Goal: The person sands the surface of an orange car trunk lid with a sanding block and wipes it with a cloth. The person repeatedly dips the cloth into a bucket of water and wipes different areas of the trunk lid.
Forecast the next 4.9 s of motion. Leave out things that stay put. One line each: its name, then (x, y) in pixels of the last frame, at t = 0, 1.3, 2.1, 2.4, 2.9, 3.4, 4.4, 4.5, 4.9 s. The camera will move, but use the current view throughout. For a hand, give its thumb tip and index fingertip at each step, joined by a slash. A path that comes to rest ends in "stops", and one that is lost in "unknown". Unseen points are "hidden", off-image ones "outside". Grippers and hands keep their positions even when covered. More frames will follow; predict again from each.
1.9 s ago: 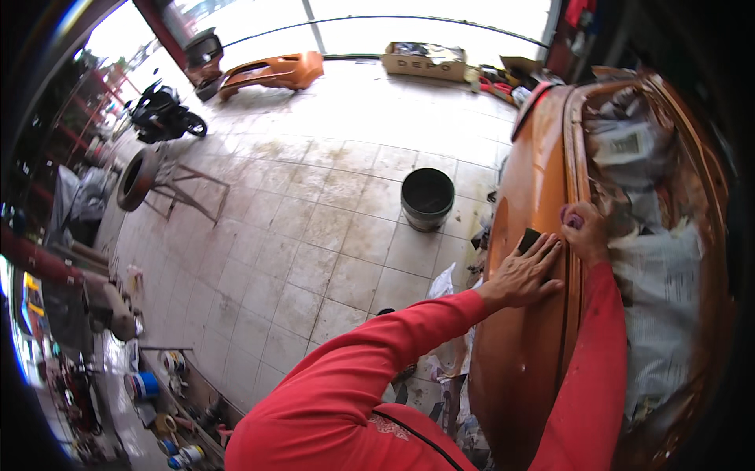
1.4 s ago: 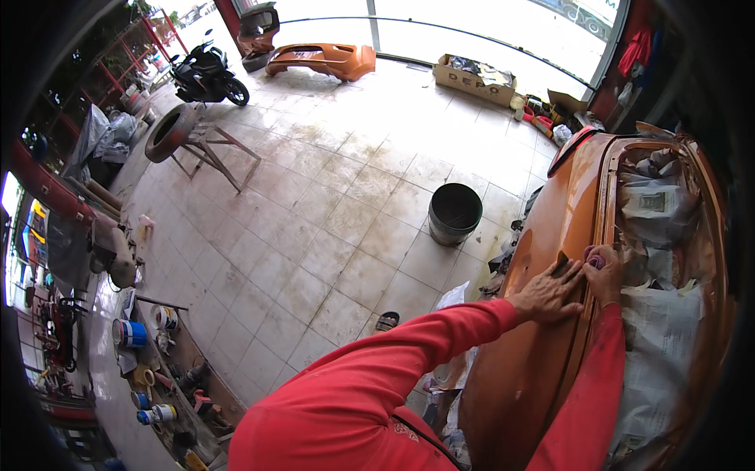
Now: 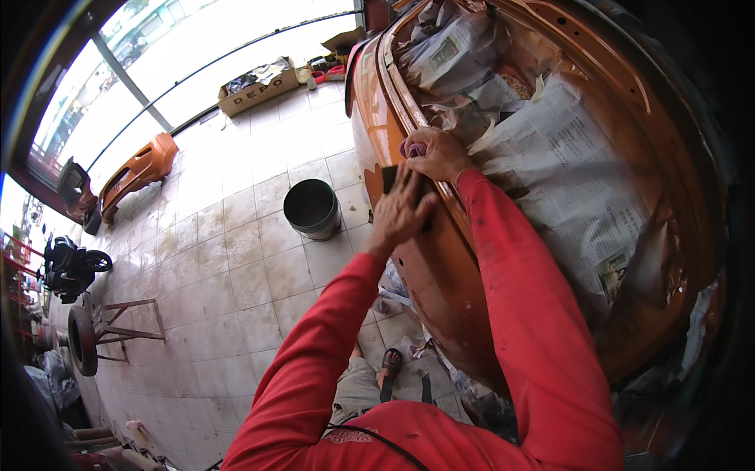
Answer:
dark sanding block with yellow edge: (392, 178) (423, 305) (401, 264) (408, 267) (397, 256) (406, 278) (426, 332) stops
purple cloth: (414, 148) (425, 155) (439, 149) (446, 150) (442, 148) (443, 147) (455, 147) (457, 148) (449, 145)
left hand: (446, 211)/(424, 173) (465, 310)/(430, 276) (423, 267)/(412, 258) (433, 267)/(409, 259) (416, 256)/(402, 251) (421, 275)/(411, 275) (428, 305)/(432, 309) (428, 306)/(436, 310) (435, 313)/(438, 321)
right hand: (408, 161)/(409, 152) (424, 163)/(421, 157) (435, 157)/(432, 152) (444, 159)/(441, 155) (441, 159)/(438, 155) (439, 153)/(436, 150) (452, 154)/(449, 150) (454, 156)/(451, 151) (446, 153)/(443, 149)

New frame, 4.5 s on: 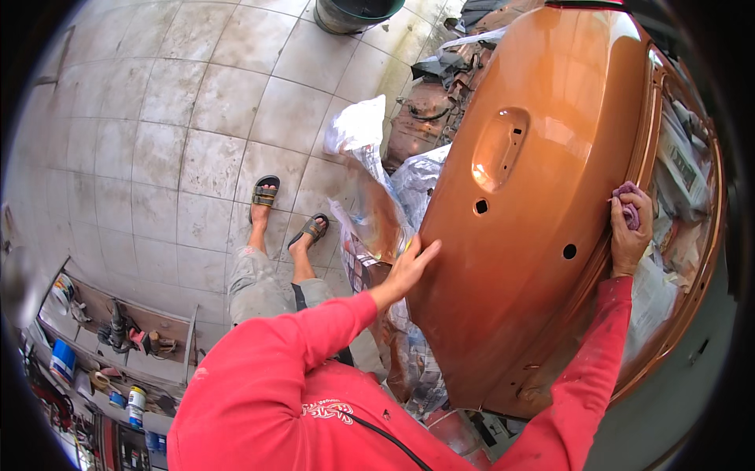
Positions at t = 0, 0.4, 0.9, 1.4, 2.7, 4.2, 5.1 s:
dark sanding block with yellow edge: (409, 244) (408, 247) (416, 225) (449, 173) (462, 114) (485, 139) (459, 125)
purple cloth: (628, 206) (630, 200) (630, 198) (630, 198) (628, 194) (625, 192) (627, 186)
left hand: (440, 241)/(421, 228) (437, 250)/(412, 237) (451, 232)/(420, 212) (489, 191)/(463, 150) (496, 160)/(489, 118) (516, 175)/(515, 131) (492, 183)/(482, 133)
right hand: (617, 198)/(622, 197) (618, 192)/(624, 190) (618, 191)/(624, 190) (619, 189)/(624, 188) (615, 188)/(622, 187) (613, 185)/(620, 183) (614, 182)/(621, 181)

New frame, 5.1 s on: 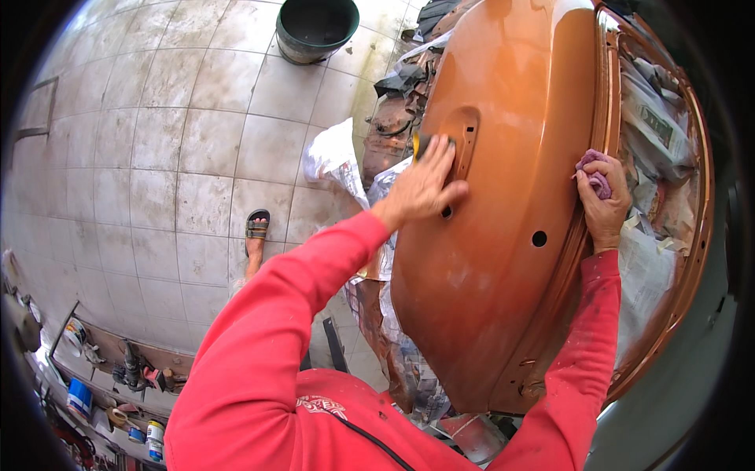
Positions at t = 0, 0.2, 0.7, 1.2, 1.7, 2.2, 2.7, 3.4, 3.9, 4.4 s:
dark sanding block with yellow edge: (423, 145) (425, 156) (434, 115) (454, 132) (426, 161) (418, 167) (423, 178) (435, 135) (294, 162) (190, 197)
purple cloth: (596, 174) (597, 181) (595, 168) (598, 181) (596, 178) (593, 177) (594, 184) (586, 168) (572, 154) hidden
left hand: (461, 196)/(447, 150) (459, 207)/(448, 158) (477, 157)/(473, 119) (499, 149)/(474, 117) (464, 206)/(449, 163) (457, 214)/(441, 173) (459, 220)/(447, 178) (433, 134)/(434, 130) (173, 296)/(166, 294) (185, 200)/(187, 194)
right hand: (582, 174)/(589, 170) (582, 178)/(588, 176) (581, 166)/(586, 162) (584, 177)/(589, 174) (582, 178)/(587, 174) (580, 176)/(586, 172) (583, 181)/(588, 179) (576, 167)/(586, 167) (559, 150)/(571, 151) (560, 136)/(562, 134)

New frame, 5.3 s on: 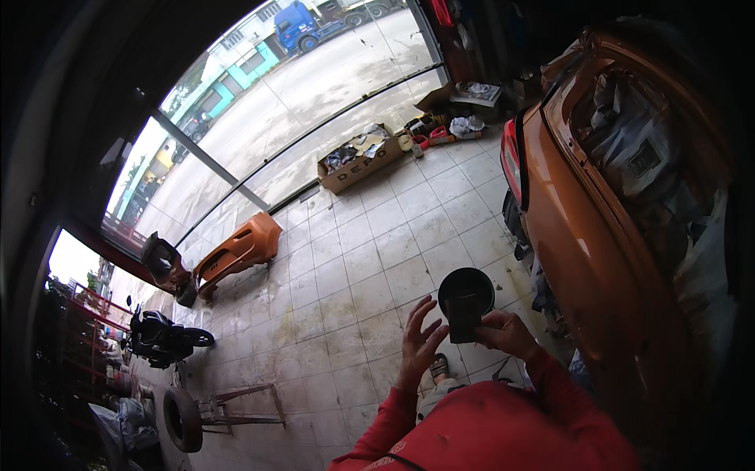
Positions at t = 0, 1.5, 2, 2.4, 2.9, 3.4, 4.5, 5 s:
dark sanding block with yellow edge: (464, 319) (498, 304) (513, 286) (524, 271) hidden hidden hidden (525, 192)
purple cloth: hidden hidden (528, 337) (493, 296) (459, 311) hidden (484, 259) (545, 179)
left hand: (447, 326)/(433, 300) (482, 291)/(487, 296) (506, 322)/(506, 327) (494, 284)/(502, 282) (463, 312)/(455, 313) (464, 332)/(461, 336) (482, 271)/(480, 268) (463, 243)/(469, 235)
right hand: (476, 331)/(478, 326) (504, 321)/(509, 320) (529, 322)/(527, 325) (507, 280)/(528, 253) (585, 247)/(598, 198) (586, 236)/(610, 186) (498, 249)/(495, 256) (541, 166)/(548, 155)

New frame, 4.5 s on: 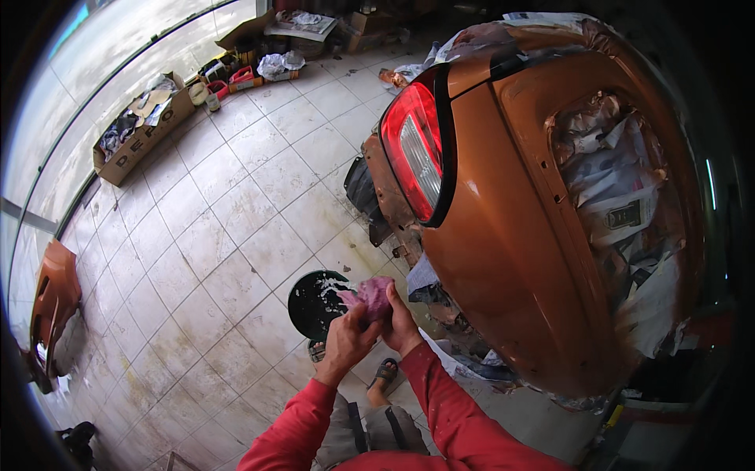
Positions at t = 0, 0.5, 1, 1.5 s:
dark sanding block with yellow edge: hidden (465, 230) (358, 273) (247, 351)
purple cloth: (369, 298) (506, 216) (514, 202) (461, 118)
left hand: (379, 324)/(369, 315) (345, 298)/(341, 273) (348, 273)/(348, 258) (241, 352)/(241, 349)
right hand: (390, 284)/(374, 280) (506, 199)/(509, 174) (510, 194)/(521, 158) (453, 141)/(449, 117)

